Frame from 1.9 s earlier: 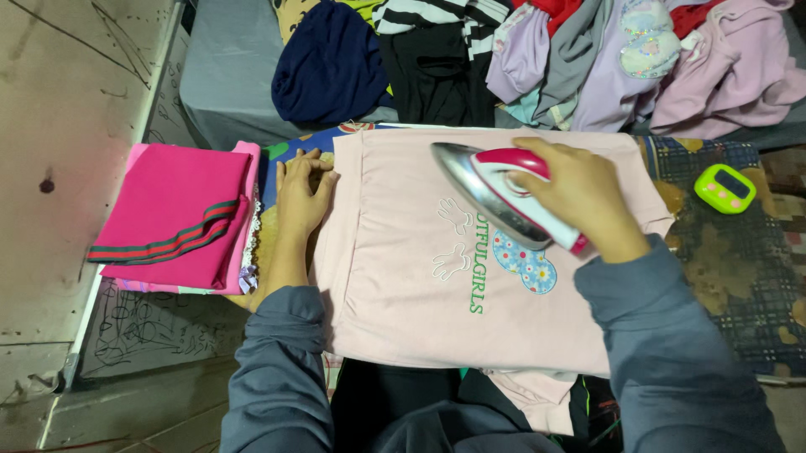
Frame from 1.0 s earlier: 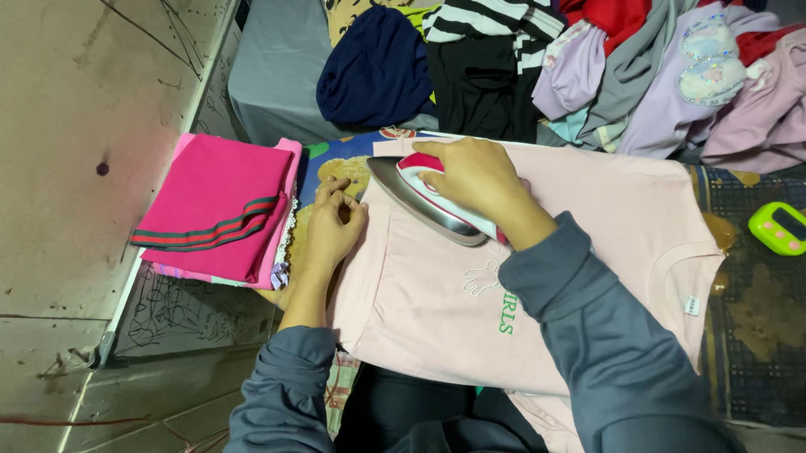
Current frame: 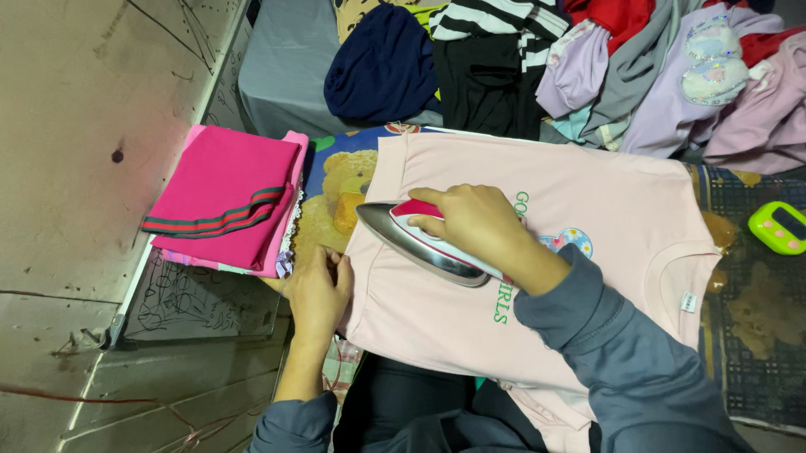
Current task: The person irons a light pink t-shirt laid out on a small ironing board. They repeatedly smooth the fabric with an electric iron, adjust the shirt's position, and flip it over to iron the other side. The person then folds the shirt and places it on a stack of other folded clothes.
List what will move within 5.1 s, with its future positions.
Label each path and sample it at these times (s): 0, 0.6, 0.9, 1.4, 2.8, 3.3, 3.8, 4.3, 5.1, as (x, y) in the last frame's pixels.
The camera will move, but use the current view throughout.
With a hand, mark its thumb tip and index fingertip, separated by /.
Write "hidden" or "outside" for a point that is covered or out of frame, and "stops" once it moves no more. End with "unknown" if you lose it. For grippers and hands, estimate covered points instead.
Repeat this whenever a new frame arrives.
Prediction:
pink and white electric iron: (428, 239) (417, 161) (456, 241) (477, 163) (578, 257) (668, 174) (668, 230) (650, 192) (663, 225)
left hand: (348, 257)/(336, 263) (347, 259)/(354, 242) (347, 254)/(352, 242) (412, 171)/(399, 140) (428, 165)/(412, 131) stops
right hand: (415, 221)/(414, 193) (400, 139)/(404, 119) (448, 222)/(437, 200) (466, 142)/(482, 126) (574, 248)/(582, 222) (665, 153)/(690, 132) (661, 219)/(664, 197) (647, 181)/(670, 158) (655, 222)/(672, 192)

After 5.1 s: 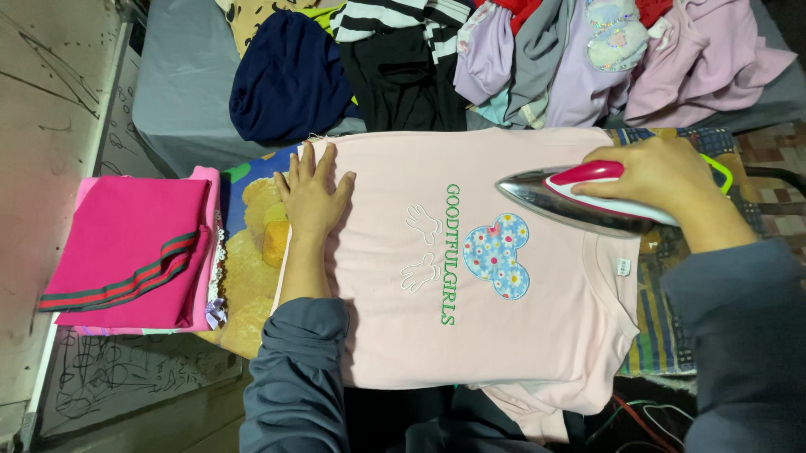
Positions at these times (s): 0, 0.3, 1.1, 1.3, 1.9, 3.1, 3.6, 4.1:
pink and white electric iron: (586, 196) (517, 154) (434, 211) (413, 170) (406, 256) (376, 207) (350, 181) (356, 202)
left hand: (352, 178)/(331, 147) (351, 177)/(330, 147) (321, 170)/(312, 148) (315, 174)/(311, 150) (309, 176)/(314, 153) (299, 249)/(281, 237) (297, 253)/(283, 256) (286, 253)/(271, 243)
right hand: (578, 195)/(588, 162) (502, 146)/(520, 115) (412, 206)/(428, 177) (389, 157)/(411, 131) (388, 257)/(404, 230) (348, 203)/(365, 173) (323, 171)/(346, 149) (332, 197)/(348, 169)

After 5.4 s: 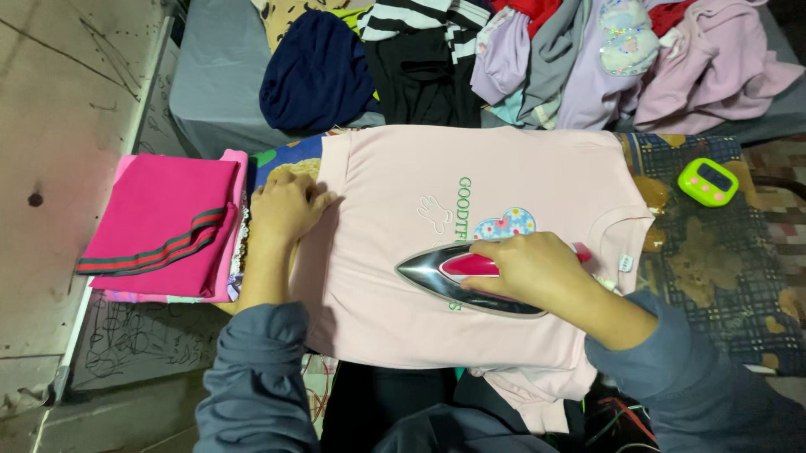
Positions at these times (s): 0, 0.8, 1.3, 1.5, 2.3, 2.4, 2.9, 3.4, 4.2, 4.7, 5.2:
pink and white electric iron: (479, 278) (566, 156) outside outside (790, 245) stops
light pink printed t-shirt: (470, 248) (470, 248) (470, 248) (470, 248) (470, 248) (470, 248) (480, 252) (470, 248) (458, 227) (460, 229) (466, 233)
left hand: (334, 199)/(310, 185) (357, 175)/(336, 148) (355, 174)/(334, 147) (355, 174)/(334, 148) (348, 178)/(338, 156) (348, 176)/(337, 153) (353, 191)/(334, 162) (318, 154)/(314, 140) (304, 146)/(307, 130) (320, 151)/(312, 130) (319, 249)/(297, 218)
right hand: (465, 282)/(475, 250) (565, 145)/(589, 123) outside outside (643, 287)/(678, 271) (608, 283)/(639, 268) (634, 257)/(647, 246) (625, 142)/(639, 136) (544, 119)/(551, 124) (554, 134)/(562, 116) (622, 269)/(647, 251)

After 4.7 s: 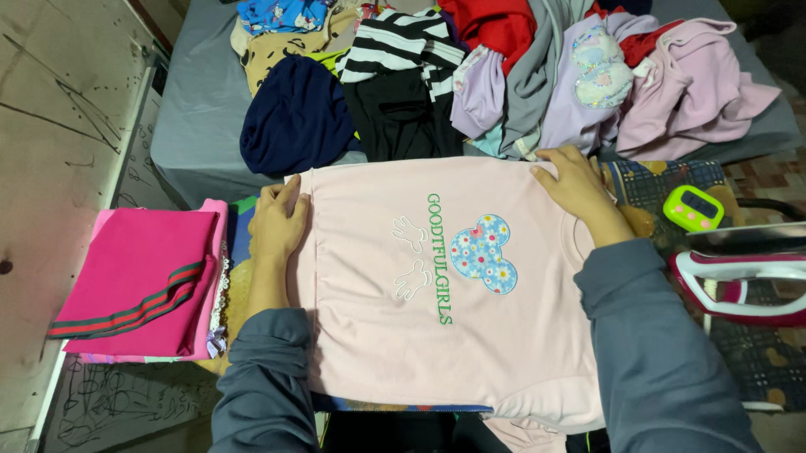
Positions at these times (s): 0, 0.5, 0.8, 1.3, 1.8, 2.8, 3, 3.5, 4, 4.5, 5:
pink and white electric iron: (748, 273) (748, 273) (748, 273) (748, 273) (748, 273) (748, 273) (748, 273) (748, 273) (781, 235) (491, 267) (456, 230)
light pink printed t-shirt: (450, 269) (456, 275) (460, 277) (468, 284) (462, 287) (458, 277) stops
left hand: (306, 199)/(298, 177) (306, 298)/(283, 268) (309, 308)/(293, 302) (308, 329)/(303, 294) (310, 257)/(304, 233) (356, 211)/(335, 186) (349, 214)/(317, 185) (339, 215)/(311, 189) (310, 214)/(290, 211) (305, 216)/(290, 224) (302, 208)/(288, 220)
right hand: (535, 172)/(542, 154) (613, 305)/(636, 285) (610, 325)/(642, 301) (650, 336)/(664, 306) (587, 229)/(598, 203) (556, 205)/(568, 176) (547, 208)/(573, 174) (801, 287)/outside (771, 271)/(801, 264) (486, 250)/(486, 220) (434, 208)/(448, 192)

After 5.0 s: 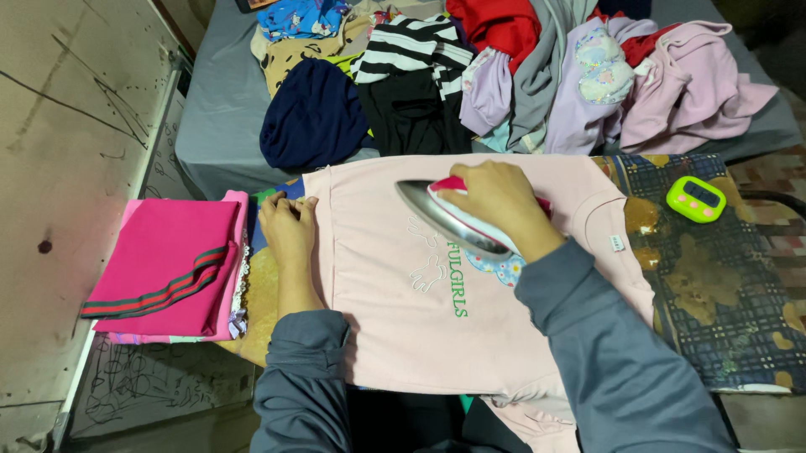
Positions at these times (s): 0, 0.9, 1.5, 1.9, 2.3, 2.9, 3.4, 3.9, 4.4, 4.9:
pink and white electric iron: (462, 219) (558, 198) (499, 211) (477, 245) (443, 246) (429, 238) (582, 186) (446, 226) (458, 214) (583, 196)
left hand: (313, 200)/(299, 211) (312, 196)/(298, 206) (312, 199)/(299, 209) (312, 199)/(296, 205) (311, 199)/(309, 191) (344, 208)/(310, 181) (347, 209)/(314, 181) (334, 202)/(313, 184) (341, 207)/(311, 183) (337, 208)/(311, 185)
right hand: (441, 197)/(454, 182) (545, 170)/(562, 162) (484, 188)/(500, 177) (464, 229)/(472, 212) (425, 236)/(438, 213) (411, 218)/(428, 200) (570, 159)/(597, 139) (425, 211)/(441, 195) (446, 182)/(447, 166) (574, 165)/(581, 147)

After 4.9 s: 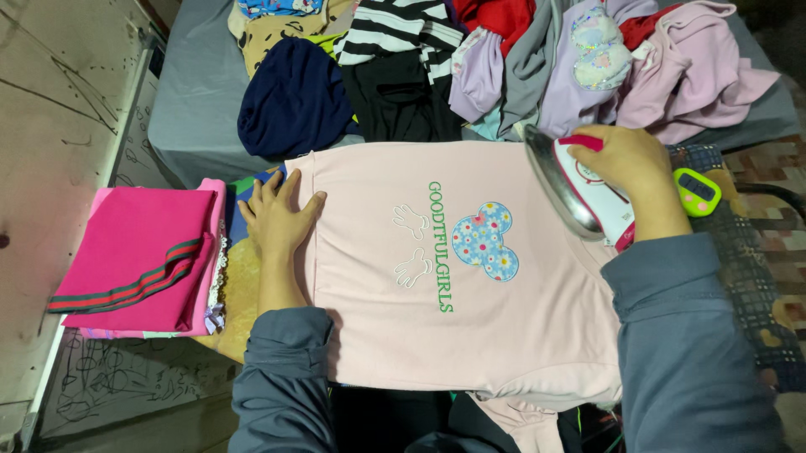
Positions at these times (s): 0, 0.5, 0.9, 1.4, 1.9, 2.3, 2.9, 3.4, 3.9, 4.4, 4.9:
pink and white electric iron: (577, 185) (409, 208) (402, 298) (495, 184) (500, 236) (507, 263) (566, 177) (533, 309) (479, 191) (455, 242) (568, 172)
right hand: (569, 153)/(576, 134) (390, 186)/(394, 168) (391, 300)/(384, 273) (477, 160)/(494, 145) (490, 228)/(489, 204) (504, 256)/(514, 228) (555, 158)/(567, 138) (532, 326)/(523, 284) (468, 179)/(479, 157) (445, 228)/(453, 206) (553, 145)/(585, 128)

